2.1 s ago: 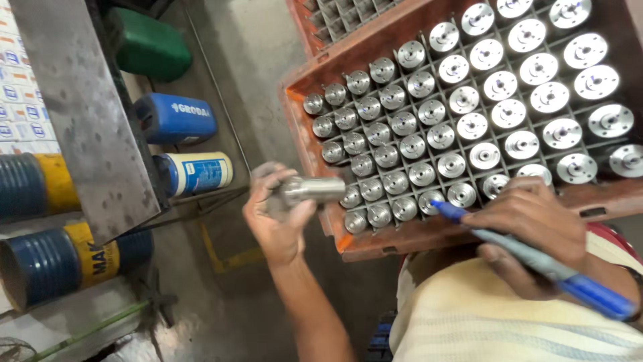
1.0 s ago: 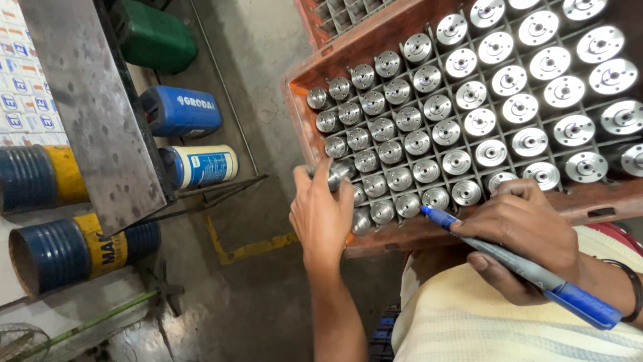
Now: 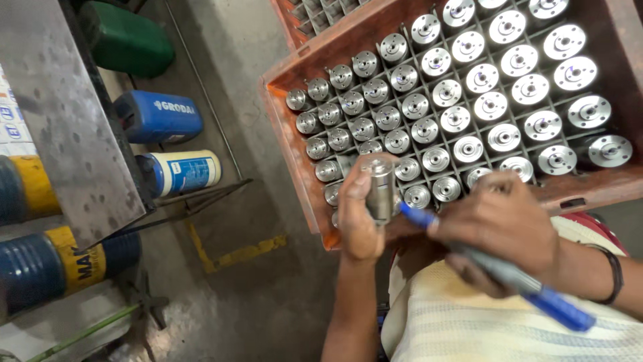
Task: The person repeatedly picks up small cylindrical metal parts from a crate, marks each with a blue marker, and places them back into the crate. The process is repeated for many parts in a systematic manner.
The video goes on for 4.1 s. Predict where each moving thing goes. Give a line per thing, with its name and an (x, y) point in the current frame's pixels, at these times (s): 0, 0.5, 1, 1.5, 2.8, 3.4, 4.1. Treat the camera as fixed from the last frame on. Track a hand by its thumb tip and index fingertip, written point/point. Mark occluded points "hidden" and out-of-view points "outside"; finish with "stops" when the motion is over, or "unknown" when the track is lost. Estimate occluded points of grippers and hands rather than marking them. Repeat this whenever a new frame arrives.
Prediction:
blue and grey marker: (496, 267) (501, 258) (512, 252) (496, 263) (494, 274) (491, 266) (537, 252)
steel cylindrical part: (380, 188) (391, 192) (376, 187) (356, 179) stops
steel cylindrical part: (370, 150) (370, 150) (370, 150) (404, 190) hidden (373, 173) (373, 173)
steel cylindrical part: (397, 142) (397, 142) (397, 142) (397, 142) (383, 175) (404, 189) hidden
steel cylindrical part: (424, 131) (424, 131) (424, 131) (424, 131) (424, 131) (424, 131) (410, 165)
left hand: (362, 178)/(388, 163) (385, 180)/(389, 163) (375, 169)/(356, 155) (387, 180)/(409, 167) (370, 171)/(385, 150) (401, 179)/(405, 166) (406, 167)/(384, 144)
right hand: (453, 249)/(438, 230) (451, 245)/(442, 226) (472, 238)/(463, 217) (452, 248)/(447, 229) (457, 255)/(451, 235) (450, 251)/(443, 234) (489, 234)/(485, 211)

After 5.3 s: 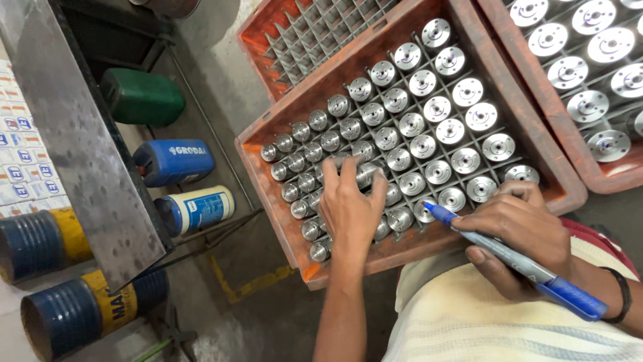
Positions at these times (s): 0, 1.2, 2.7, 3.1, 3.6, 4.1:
blue and grey marker: (513, 258) (509, 275) (541, 281) (594, 238) (581, 234) (531, 248)
steel cylindrical part: (399, 159) (409, 189) hidden hidden hidden hidden
steel cylindrical part: (423, 146) (423, 146) (429, 192) (416, 186) (421, 162) (421, 162)
steel cylindrical part: (411, 125) (411, 125) (411, 125) (411, 125) (379, 140) (425, 169)
left hand: (380, 173)/(361, 160) (412, 178)/(407, 161) (432, 178)/(425, 163) (430, 185)/(413, 168) (402, 156)/(390, 134) (413, 156)/(416, 142)
right hand: (470, 244)/(465, 223) (467, 255)/(458, 239) (493, 264)/(475, 241) (533, 211)/(524, 191) (513, 223)/(500, 198) (488, 229)/(477, 209)

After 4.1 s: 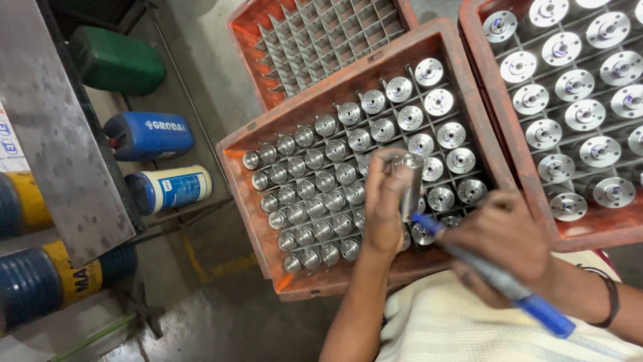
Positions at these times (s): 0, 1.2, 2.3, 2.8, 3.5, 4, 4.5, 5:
blue and grey marker: (492, 275) (516, 261) (535, 253) (499, 287) (530, 256) (499, 284) (518, 272) (512, 255)
steel cylindrical part: (408, 186) hidden (399, 147) stops
steel cylindrical part: (382, 130) (413, 177) hidden (389, 121) stops
steel cylindrical part: (373, 102) (373, 102) (373, 106) (414, 180) (377, 92) stops
steel cylindrical part: (349, 114) (349, 114) (349, 114) (349, 114) (349, 114) (379, 176) (400, 188) (354, 104)
left hand: (398, 170)/(402, 155) (397, 163)/(426, 154) (389, 116)/(359, 98) (389, 163)/(422, 160) (375, 127)/(337, 102) (354, 153)/(385, 141) (398, 176)/(395, 159) (345, 133)/(315, 115)
right hand: (457, 252)/(451, 234) (464, 240)/(462, 221) (483, 230)/(483, 211) (458, 263)/(451, 241) (481, 234)/(475, 212) (452, 263)/(445, 238) (462, 250)/(456, 230) (464, 234)/(459, 215)

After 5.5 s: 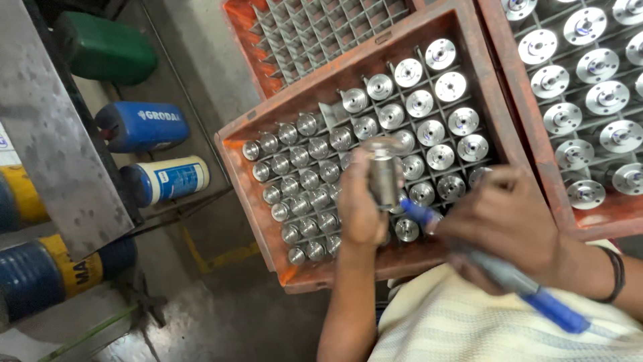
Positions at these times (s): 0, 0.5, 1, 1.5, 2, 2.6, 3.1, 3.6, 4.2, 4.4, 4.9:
blue and grey marker: (494, 266) (502, 258) (504, 247) (494, 255) (485, 277) (516, 246) (485, 269) (509, 253) (518, 249) (526, 243) (540, 241)
steel cylindrical part: (384, 175) (392, 184) (332, 109) stops
steel cylindrical part: (341, 138) (341, 138) (341, 138) (394, 180) (384, 187) (370, 161) (354, 131) stops
steel cylindrical part: (365, 127) (365, 127) (365, 127) (365, 127) (365, 127) (358, 129) (400, 173) (358, 140) (364, 134) (368, 131) (380, 119)
left hand: (353, 153)/(389, 145) (386, 172)/(389, 157) (345, 142)/(324, 130) (373, 166)/(399, 154) (377, 175)/(385, 163) (374, 132)/(346, 114) (380, 157)/(409, 148) (367, 134)/(354, 132) (367, 116)/(345, 117) (383, 145)/(359, 129) (342, 146)/(327, 148)
right hand: (447, 247)/(438, 230) (452, 241)/(446, 221) (457, 230)/(452, 209) (446, 237)/(439, 219) (448, 256)/(439, 239) (469, 227)/(464, 207) (446, 248)/(437, 228) (457, 233)/(453, 214) (468, 228)/(463, 206) (476, 225)/(471, 202) (487, 219)/(479, 198)

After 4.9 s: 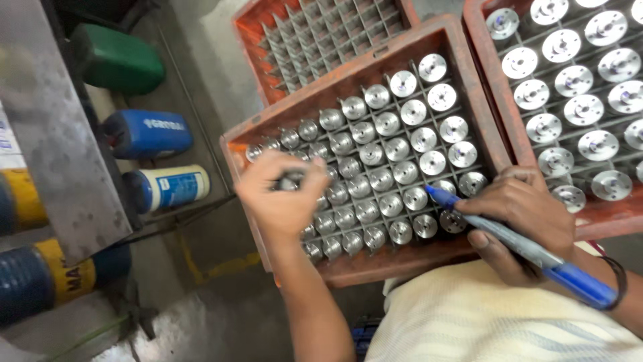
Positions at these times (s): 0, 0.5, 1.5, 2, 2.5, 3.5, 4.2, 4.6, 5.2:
blue and grey marker: (520, 245) (542, 238) (496, 274) (515, 245) (475, 281) (509, 248) (474, 265) (481, 255) (491, 242)
steel cylindrical part: (397, 149) (397, 149) (387, 186) (385, 149) stops
steel cylindrical part: (372, 155) (370, 158) (360, 164) (355, 167) (391, 191) (362, 158) stops
steel cylindrical part: (327, 175) (327, 175) (327, 175) (327, 175) (327, 175) (328, 175) (379, 195) (331, 174) (336, 169)
left hand: (338, 154)/(325, 157) (383, 161)/(358, 150) (400, 168)/(396, 157) (368, 172)/(344, 157) (381, 183)/(402, 170) (341, 178)/(320, 163) (372, 170)/(387, 154) (343, 173)/(328, 163) (328, 157)/(306, 138)
right hand: (472, 225)/(465, 205) (494, 219)/(488, 198) (455, 254)/(445, 237) (470, 226)/(462, 205) (440, 263)/(426, 244) (463, 229)/(458, 207) (432, 253)/(425, 236) (437, 238)/(428, 218) (450, 226)/(439, 204)

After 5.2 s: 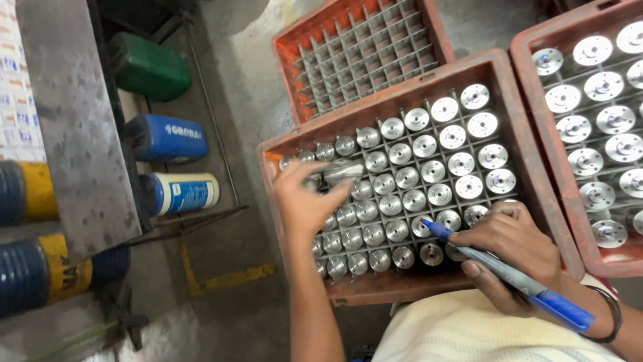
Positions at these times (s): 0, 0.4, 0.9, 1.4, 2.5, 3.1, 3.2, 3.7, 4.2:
blue and grey marker: (507, 274) (484, 282) (474, 298) (493, 278) (480, 289) (492, 276) (468, 304) (471, 304) (483, 284)
steel cylindrical part: (340, 173) (400, 212) (385, 217) hidden hidden (356, 166) stops
steel cylindrical part: (345, 145) (345, 145) (345, 145) (344, 146) (358, 186) (347, 144) stops
steel cylindrical part: (326, 154) (326, 154) (326, 154) (326, 154) (326, 154) (302, 169) (324, 189) (386, 221) (314, 153)
left hand: (351, 181)/(332, 161) (374, 192)/(392, 189) (379, 201)/(389, 193) (354, 152)/(335, 142) (356, 181)/(355, 179) (305, 169)/(291, 151) (293, 181)/(312, 164) (388, 201)/(384, 186) (318, 164)/(304, 146)
right hand: (468, 255)/(458, 234) (445, 263)/(438, 246) (440, 280)/(430, 262) (456, 261)/(448, 242) (437, 271)/(432, 253) (447, 257)/(442, 236) (436, 281)/(424, 259) (435, 287)/(425, 269) (444, 266)/(437, 246)

